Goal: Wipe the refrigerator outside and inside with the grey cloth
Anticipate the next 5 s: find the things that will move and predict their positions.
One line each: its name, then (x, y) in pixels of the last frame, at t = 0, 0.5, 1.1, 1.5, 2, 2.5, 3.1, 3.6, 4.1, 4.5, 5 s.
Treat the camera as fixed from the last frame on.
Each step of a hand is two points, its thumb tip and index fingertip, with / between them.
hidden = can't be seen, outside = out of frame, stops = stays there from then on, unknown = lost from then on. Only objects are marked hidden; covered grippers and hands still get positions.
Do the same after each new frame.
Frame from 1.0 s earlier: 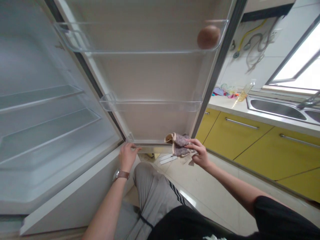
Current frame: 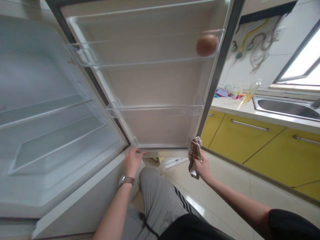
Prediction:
grey patterned cloth: (195, 155) (196, 151) (184, 147) (184, 148) (184, 148) (184, 147) (184, 147) (184, 147) (179, 153) (158, 155) (177, 156)
refrigerator door with clear shelves: (154, 83) (158, 84) (160, 82) (162, 82) (161, 81) (161, 82) (161, 81) (161, 81) (163, 81) (161, 83) (158, 82)
right hand: (194, 156)/(192, 151) (195, 155)/(192, 152) (185, 157)/(177, 147) (183, 158)/(177, 147) (182, 157)/(178, 147) (182, 157)/(178, 147) (182, 157)/(178, 147) (182, 157)/(177, 147) (178, 160)/(173, 156) (157, 163)/(151, 161) (177, 162)/(170, 162)

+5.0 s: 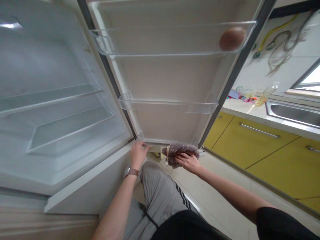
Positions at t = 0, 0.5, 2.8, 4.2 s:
grey patterned cloth: (181, 154) (195, 144) (216, 156) (173, 148)
right hand: (181, 160)/(174, 159) (197, 152)/(196, 145) (218, 153)/(215, 151) (178, 149)/(171, 148)

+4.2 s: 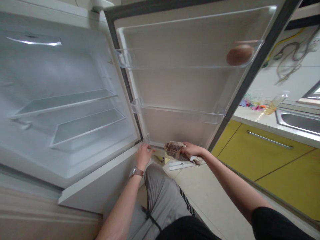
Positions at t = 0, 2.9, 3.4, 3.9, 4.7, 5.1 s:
grey patterned cloth: (178, 151) (155, 144) (162, 146) (168, 148) (173, 162) (137, 161)
left hand: (152, 148)/(151, 149) (154, 148)/(140, 137) (154, 147)/(142, 137) (155, 148)/(142, 137) (166, 161)/(170, 156) (129, 161)/(132, 155)
right hand: (184, 152)/(177, 151) (149, 143)/(152, 143) unknown

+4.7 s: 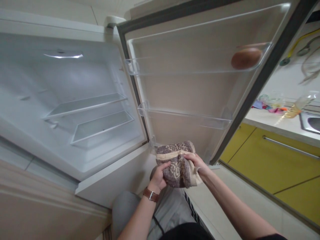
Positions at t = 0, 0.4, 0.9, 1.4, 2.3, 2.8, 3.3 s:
grey patterned cloth: (178, 165) (144, 162) (142, 147) (146, 157) (152, 142) (150, 141) (147, 153)
left hand: (171, 163)/(175, 159) (136, 161)/(139, 156) (146, 145)/(145, 144) (146, 150)/(146, 151) (157, 150)/(159, 147) (153, 146)/(152, 142) (145, 153)/(145, 150)
right hand: (181, 157)/(178, 155) (189, 157)/(190, 154) (188, 163)/(191, 162) (187, 166)/(190, 165) (195, 154)/(191, 149) (193, 158)/(197, 163) (192, 158)/(196, 163)

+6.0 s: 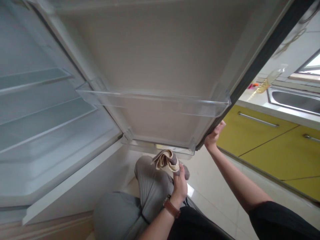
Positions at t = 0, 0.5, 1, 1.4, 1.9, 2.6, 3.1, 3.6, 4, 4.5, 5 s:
grey patterned cloth: (170, 163) (144, 155) (122, 149) (155, 158) (166, 166) (141, 147) (169, 154) (142, 145) (137, 144) (163, 148) (156, 147)
refrigerator door with clear shelves: (162, 51) (161, 54) (157, 62) (155, 60) (151, 61) (150, 58) (150, 58) (152, 57) (156, 57) (159, 57) (159, 56)
right hand: (220, 127)/(216, 119) (220, 127)/(216, 121) (220, 132)/(218, 125) (220, 135)/(219, 127) (215, 138)/(218, 126) (212, 131)/(217, 121) (212, 130)/(217, 121) (212, 131)/(217, 121) (213, 129)/(217, 119) stops

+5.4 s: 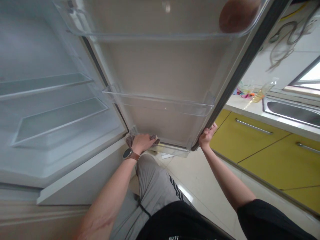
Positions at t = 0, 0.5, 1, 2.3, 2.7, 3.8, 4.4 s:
grey patterned cloth: (142, 141) (170, 151) (173, 152) (161, 146) (169, 147) (141, 140) (166, 148)
left hand: (155, 138)/(148, 141) (189, 149)/(182, 153) (185, 147)/(179, 153) (181, 142)/(175, 146) (188, 146)/(180, 149) (154, 135)/(148, 140) (187, 145)/(180, 148)

